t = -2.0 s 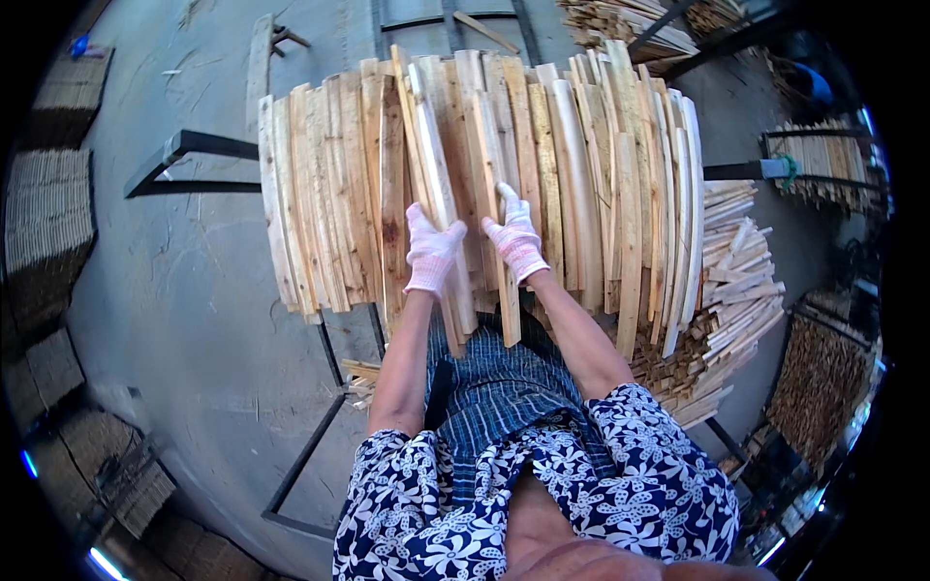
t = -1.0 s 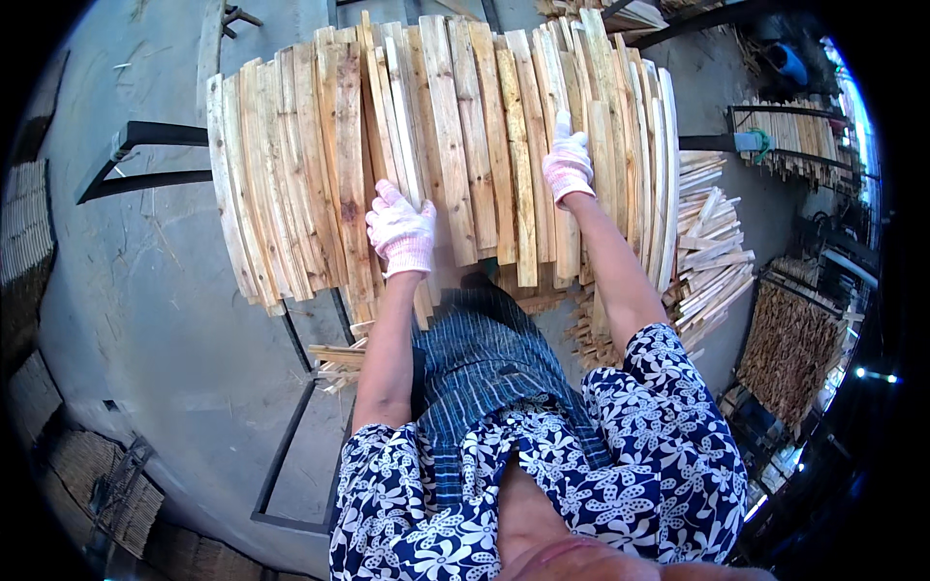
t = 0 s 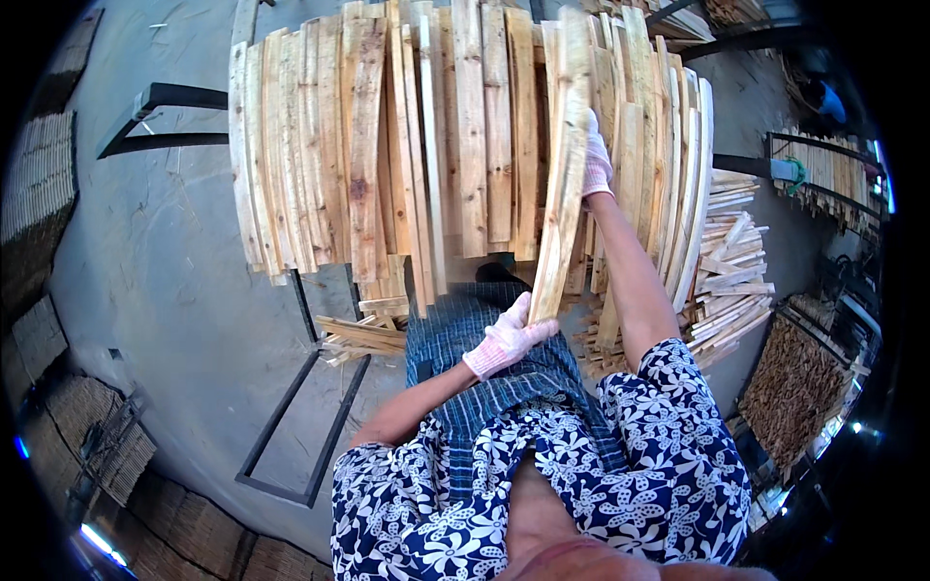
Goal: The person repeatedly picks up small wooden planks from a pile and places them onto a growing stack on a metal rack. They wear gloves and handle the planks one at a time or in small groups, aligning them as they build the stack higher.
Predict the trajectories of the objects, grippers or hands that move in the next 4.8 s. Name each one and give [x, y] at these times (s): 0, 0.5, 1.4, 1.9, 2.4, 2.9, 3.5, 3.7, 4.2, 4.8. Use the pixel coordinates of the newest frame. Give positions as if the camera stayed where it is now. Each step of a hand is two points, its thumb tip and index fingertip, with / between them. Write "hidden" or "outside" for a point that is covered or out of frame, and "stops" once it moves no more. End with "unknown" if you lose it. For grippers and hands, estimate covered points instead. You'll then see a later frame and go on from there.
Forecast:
bunch of narrow wooden planks: [417, 160] [417, 160] [425, 145] [408, 155] [485, 147] [591, 142] [608, 153] [599, 144] [596, 138] [590, 133]
pale knotty wooden plank: [564, 167] [456, 145] [474, 146] [569, 141] [616, 158] hidden hidden hidden hidden hidden
yellowish wooden plank: hidden [554, 132] [482, 131] [583, 139] [628, 168] hidden hidden hidden hidden hidden
left hand: [557, 325]/[548, 305] [480, 285]/[459, 268] [458, 190]/[415, 158] [430, 190]/[391, 174] [500, 179]/[456, 144] [599, 177]/[560, 128] [609, 176]/[581, 101] [595, 176]/[568, 92] [587, 178]/[560, 91] [587, 165]/[553, 86]
right hand: [578, 128]/[582, 117] [549, 138]/[571, 111] [474, 163]/[492, 121] [575, 216]/[597, 172] [624, 197]/[643, 168] [629, 199]/[641, 178] [676, 327]/[685, 328] [673, 333]/[684, 339] [655, 328]/[683, 338] [667, 319]/[678, 333]

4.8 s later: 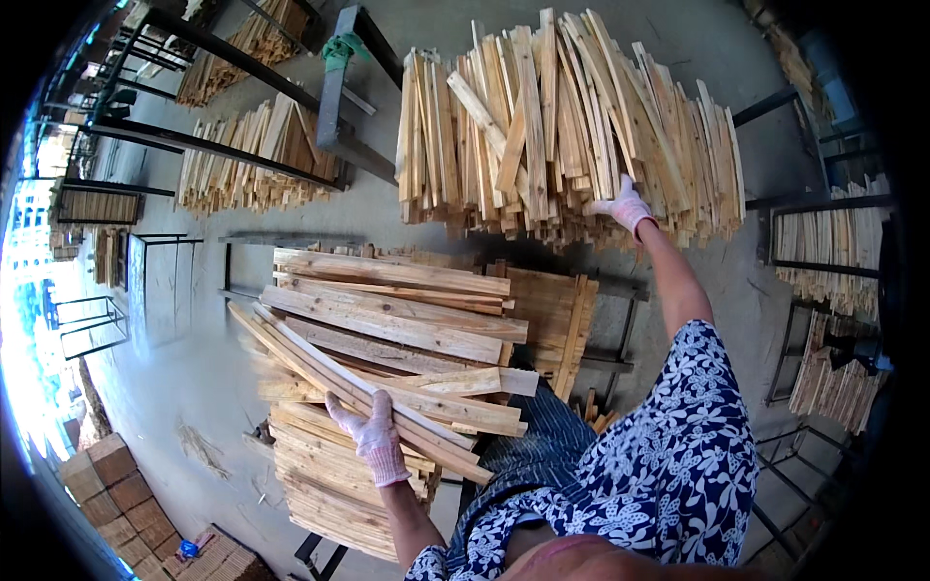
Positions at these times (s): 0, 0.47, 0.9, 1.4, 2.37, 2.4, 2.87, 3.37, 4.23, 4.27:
pair of pale wooden planks: hidden [598, 113] [593, 112] [602, 141] [276, 445] [282, 453] [310, 425] [282, 498] stops
long tan wooden plank: hidden hidden hidden hidden [317, 474] [318, 471] [340, 467] [313, 461] [339, 468] [339, 467]
brown knotty wooden plank: hidden hidden hidden hidden hidden hidden hidden [272, 424] [333, 394] [334, 389]
left hand: [380, 391]/[334, 390] [382, 389]/[331, 388] [377, 393]/[335, 391] [366, 404]/[338, 398] [362, 475]/[341, 481] [363, 476]/[342, 482] [369, 466]/[340, 472] [337, 473]/[307, 456] [359, 460]/[337, 467] [360, 460]/[337, 466]
right hand: [595, 205]/[619, 180] [594, 183]/[620, 166] [591, 185]/[623, 158] [642, 197]/[622, 194] [397, 462]/[383, 424] [392, 462]/[379, 425] [436, 430]/[406, 408] [301, 458]/[294, 414] [332, 393]/[316, 357] [335, 399]/[320, 362]

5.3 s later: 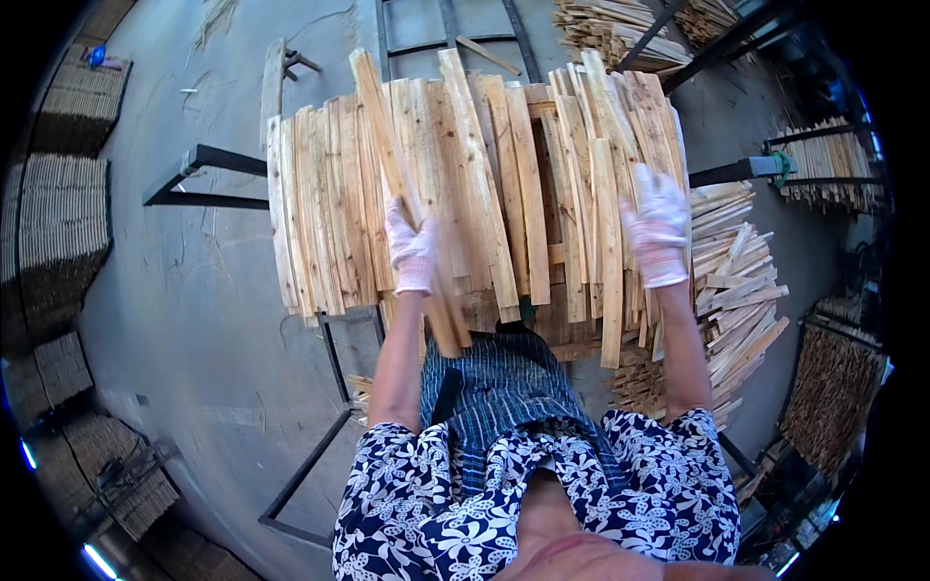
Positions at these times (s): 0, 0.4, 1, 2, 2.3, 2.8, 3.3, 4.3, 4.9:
pair of pale wooden planks: [482, 182] [474, 167] [472, 177] [378, 98] [364, 131] stops
long tan wooden plank: [404, 203] [375, 196] [380, 175] [414, 352] [415, 321] [404, 326] [391, 339] [420, 310] [418, 312]
left hand: [428, 218]/[396, 198] [394, 236]/[360, 221] [390, 184]/[356, 185] [381, 346]/[391, 344] [389, 318]/[389, 302] [386, 324]/[396, 312] [376, 327]/[390, 318] [389, 301]/[407, 295] [389, 301]/[403, 296]
right hand: [619, 200]/[634, 170] [475, 180]/[493, 145] [499, 195]/[496, 153] [410, 102]/[376, 93] [325, 176]/[305, 180] [280, 272]/[291, 259] [282, 272]/[297, 259] [520, 184]/[533, 160] [496, 218]/[498, 188]

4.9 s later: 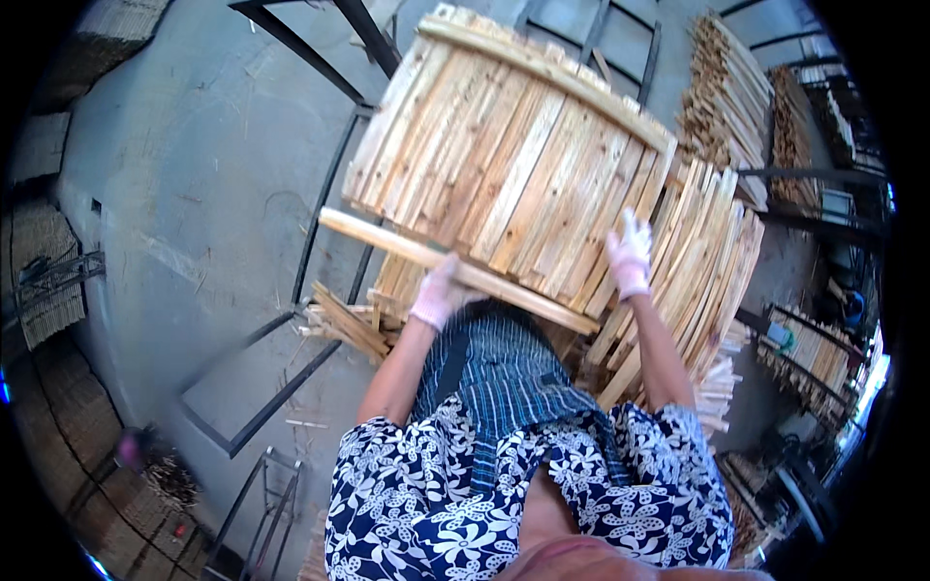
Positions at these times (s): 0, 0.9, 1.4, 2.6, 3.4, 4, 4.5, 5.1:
long tan wooden plank: [458, 270] [491, 229] [477, 208] stops
bundle of wooden planks: hidden [699, 305] [693, 298] [511, 127] [514, 146] [497, 132] [495, 115] [482, 131]
left hand: [455, 253]/[464, 252] [520, 229]/[512, 207] [699, 305]/[669, 277] [506, 140]/[469, 126] [453, 137]/[419, 94] [445, 154]/[439, 108] [508, 125]/[497, 111] [472, 170]/[454, 130]
right hand: [604, 242]/[622, 218] [548, 253]/[546, 226] [682, 308]/[691, 313] [496, 154]/[527, 139] [557, 196]/[586, 164] [504, 181]/[553, 158] [523, 135]/[570, 115] [556, 164]/[586, 160]

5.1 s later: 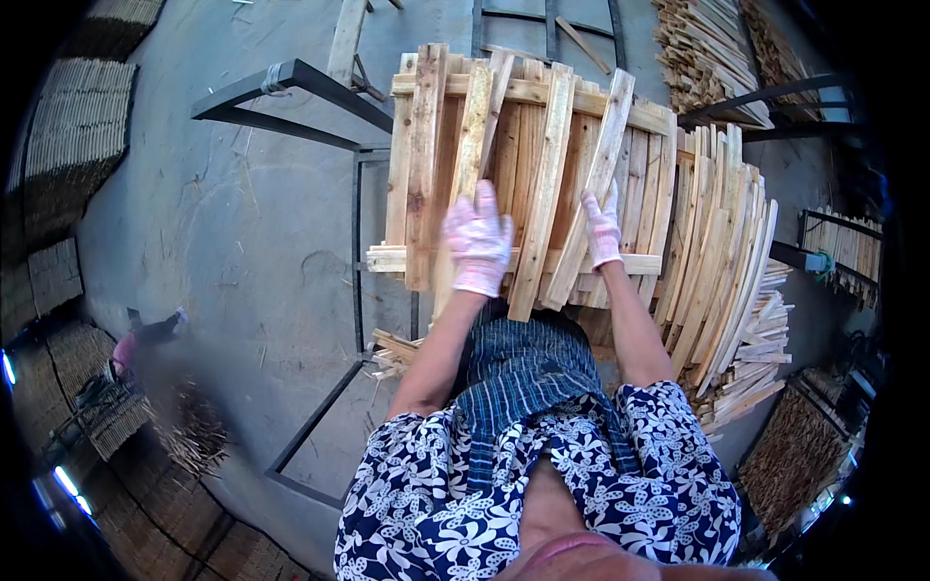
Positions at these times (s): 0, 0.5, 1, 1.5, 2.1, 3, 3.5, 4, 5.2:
bundle of wooden planks: [509, 186] [499, 180] [445, 184] [418, 181] [434, 159] [491, 163] stops
bundle of mixed wooden planks: hidden hidden hidden hidden [702, 266] [700, 256] [709, 249] [708, 250] [641, 183]
left hand: [505, 220]/[480, 186] [493, 176]/[482, 144] [433, 193]/[407, 177] [416, 197]/[388, 182] [408, 179]/[382, 162] [646, 281]/[630, 268] [698, 251]/[660, 212] [690, 251]/[658, 227] [636, 192]/[595, 160]
right hand: [583, 195]/[610, 182] [562, 200]/[588, 187] [500, 182]/[532, 157] [454, 184]/[493, 160] [538, 270]/[532, 237] [709, 250]/[718, 252] [708, 251]/[714, 253] [714, 255]/[715, 246] [651, 190]/[665, 162]

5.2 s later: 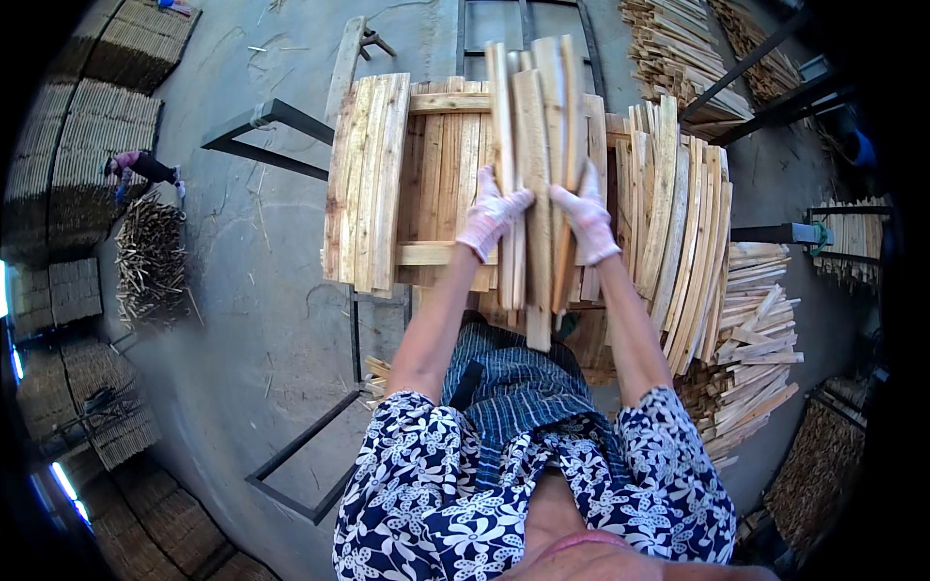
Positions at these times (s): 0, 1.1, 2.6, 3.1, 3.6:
bundle of mixed wooden planks: [535, 182] [517, 186] [469, 184] [448, 182] [464, 177]
flat whitish wooden plank: hidden [494, 200] [384, 203] stops
left hand: [531, 192]/[501, 167] [506, 207]/[489, 174] [348, 201]/[336, 195] [355, 212]/[346, 207] [375, 213]/[351, 197]
right hand: [554, 188]/[584, 160] [550, 204]/[584, 183] [530, 207]/[567, 190] [510, 191]/[538, 184] [524, 216]/[542, 198]

